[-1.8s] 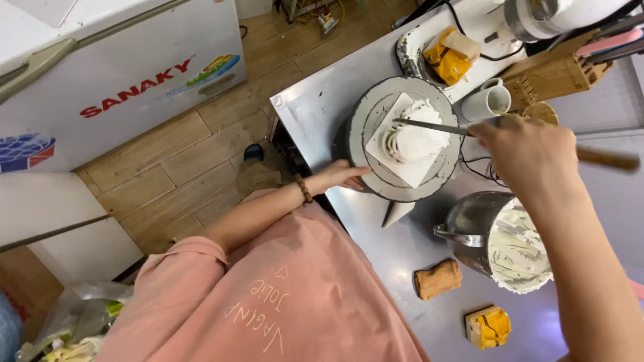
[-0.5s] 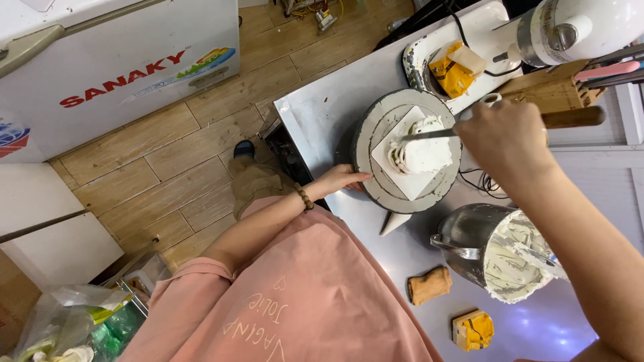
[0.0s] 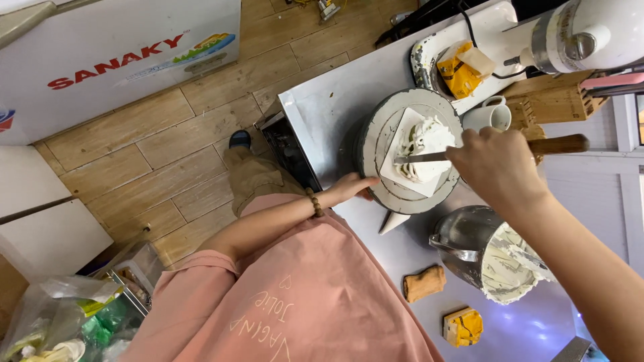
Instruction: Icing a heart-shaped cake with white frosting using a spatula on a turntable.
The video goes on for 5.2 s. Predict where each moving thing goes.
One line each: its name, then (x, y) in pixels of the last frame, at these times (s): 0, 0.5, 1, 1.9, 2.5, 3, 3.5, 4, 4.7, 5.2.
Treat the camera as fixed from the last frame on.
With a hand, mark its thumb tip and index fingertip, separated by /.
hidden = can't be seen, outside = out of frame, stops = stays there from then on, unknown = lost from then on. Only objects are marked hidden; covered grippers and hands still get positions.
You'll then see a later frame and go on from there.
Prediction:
long icing spatula with wooden handle: (475, 153) (488, 160) (480, 160) (479, 156) (482, 150) (492, 152) (488, 151) (496, 150) (483, 143) (484, 133)
left hand: (377, 179)/(380, 183) (381, 186)/(385, 183) (381, 184)/(383, 183) (380, 183)/(383, 180) (380, 182)/(383, 181) (381, 181)/(383, 179) (381, 179)/(383, 177) (378, 170)/(381, 170) (366, 148)/(367, 148) (364, 146)/(371, 155)
right hand: (473, 164)/(463, 158) (491, 161)/(486, 165) (484, 168)/(467, 155) (476, 158)/(464, 155) (481, 156)/(468, 152) (490, 153)/(495, 161) (478, 151)/(480, 152) (491, 151)/(489, 158) (478, 148)/(466, 140) (481, 140)/(471, 129)

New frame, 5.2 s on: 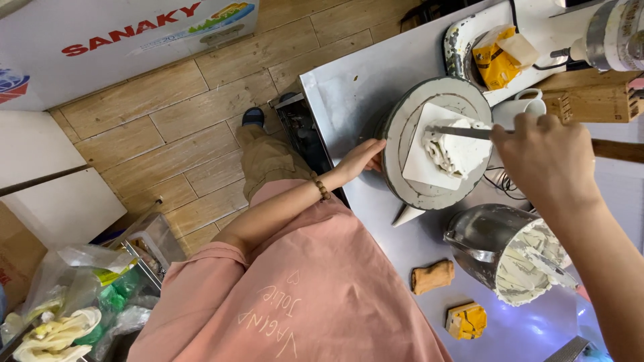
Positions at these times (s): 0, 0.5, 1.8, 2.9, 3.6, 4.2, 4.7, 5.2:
long icing spatula with wooden handle: (518, 139) (517, 146) (524, 167) (520, 138) (526, 134) (531, 125) (525, 130) (529, 130)
left hand: (382, 140)/(388, 148) (386, 152)/(387, 165) (387, 163)/(385, 168) (387, 163)/(384, 169) (389, 163)/(388, 164) stops
right hand: (514, 146)/(504, 133) (514, 145)/(510, 139) (525, 168)/(509, 152) (524, 140)/(508, 130) (522, 134)/(528, 140) (531, 131)/(517, 117) (525, 131)/(517, 123) (521, 136)/(520, 131)

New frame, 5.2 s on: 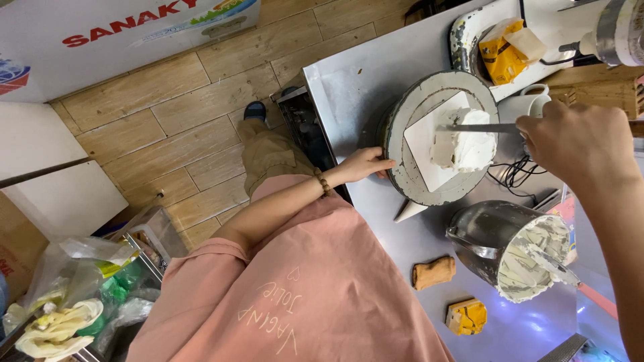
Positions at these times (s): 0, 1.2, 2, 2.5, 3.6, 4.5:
long icing spatula with wooden handle: (538, 129) (530, 145) (527, 146) (529, 148) (503, 164) (514, 160)
left hand: (393, 162)/(393, 163) (388, 135)/(387, 147) (371, 117)/(384, 125) (382, 130)/(394, 143) (377, 122)/(385, 136) (374, 121)/(381, 131)
right hand: (530, 135)/(530, 129) (527, 144)/(522, 148) (526, 147)/(519, 144) (529, 142)/(523, 141) (497, 167)/(486, 153) (508, 159)/(510, 159)

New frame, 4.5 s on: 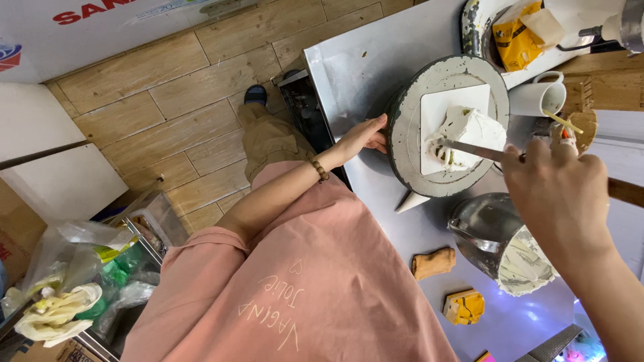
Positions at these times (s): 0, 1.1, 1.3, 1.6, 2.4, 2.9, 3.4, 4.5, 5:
long icing spatula with wooden handle: (528, 164) (523, 172) (542, 165) (542, 152) (526, 155) (528, 152) (537, 166) (525, 158) (535, 132)
left hand: (382, 116)/(388, 125) (379, 115)/(392, 130) (376, 112)/(388, 123) (376, 111)/(389, 125) (382, 119)/(387, 131) (385, 123)/(387, 130) (373, 116)/(388, 117) (379, 128)/(393, 141) (381, 133)/(392, 137)
right hand: (523, 163)/(525, 163) (510, 172)/(524, 179) (532, 171)/(529, 164) (537, 162)/(530, 151) (530, 160)/(521, 154) (533, 151)/(526, 156) (536, 171)/(524, 169) (529, 156)/(523, 149) (537, 137)/(536, 131)

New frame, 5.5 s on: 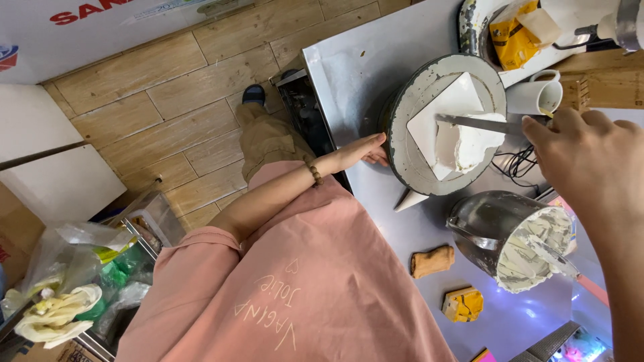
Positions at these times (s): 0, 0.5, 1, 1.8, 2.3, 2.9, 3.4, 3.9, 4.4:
long icing spatula with wooden handle: (543, 132) (535, 158) (546, 145) (533, 157) (531, 174) (524, 145) (526, 132) (545, 121) (544, 138)
white frosted heart-shaped cake on square board: (468, 139) (468, 139) (468, 139) (468, 139) (468, 134) (464, 130) (465, 132) (464, 131) (462, 126)
left hand: (381, 135)/(392, 139) (381, 134)/(389, 138) (381, 134)/(386, 135) (380, 133)/(388, 137) (375, 107)/(391, 112) (379, 110)/(398, 126) (377, 113)/(389, 117) (377, 113)/(388, 119) (372, 107)/(388, 114)
right hand: (543, 139)/(530, 125) (531, 162)/(528, 158) (538, 139)/(537, 136) (529, 155)/(530, 156) (533, 172)/(525, 172) (516, 148)/(509, 139) (526, 130)/(530, 136) (534, 122)/(537, 117) (539, 141)/(539, 131)

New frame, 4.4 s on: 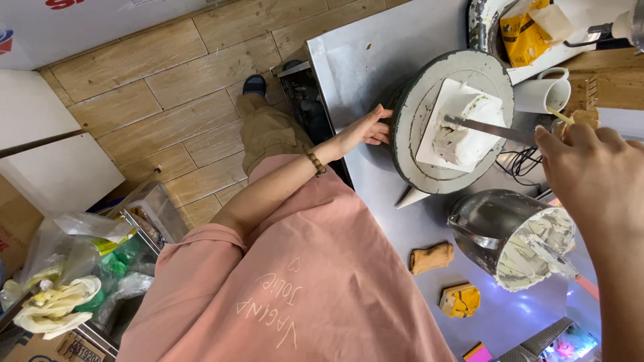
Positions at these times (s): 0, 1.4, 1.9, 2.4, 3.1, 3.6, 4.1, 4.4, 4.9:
long icing spatula with wooden handle: (553, 143) (551, 146) (540, 155) (530, 162) (527, 153) (526, 152) (521, 146) (528, 143) (543, 169)
left hand: (377, 106)/(392, 113) (377, 108)/(392, 113) (379, 110)/(391, 114) (380, 113)/(390, 117) (375, 106)/(389, 106) (372, 109)/(386, 109) (362, 106)/(381, 93) (364, 108)/(383, 92) (368, 113)/(385, 109)

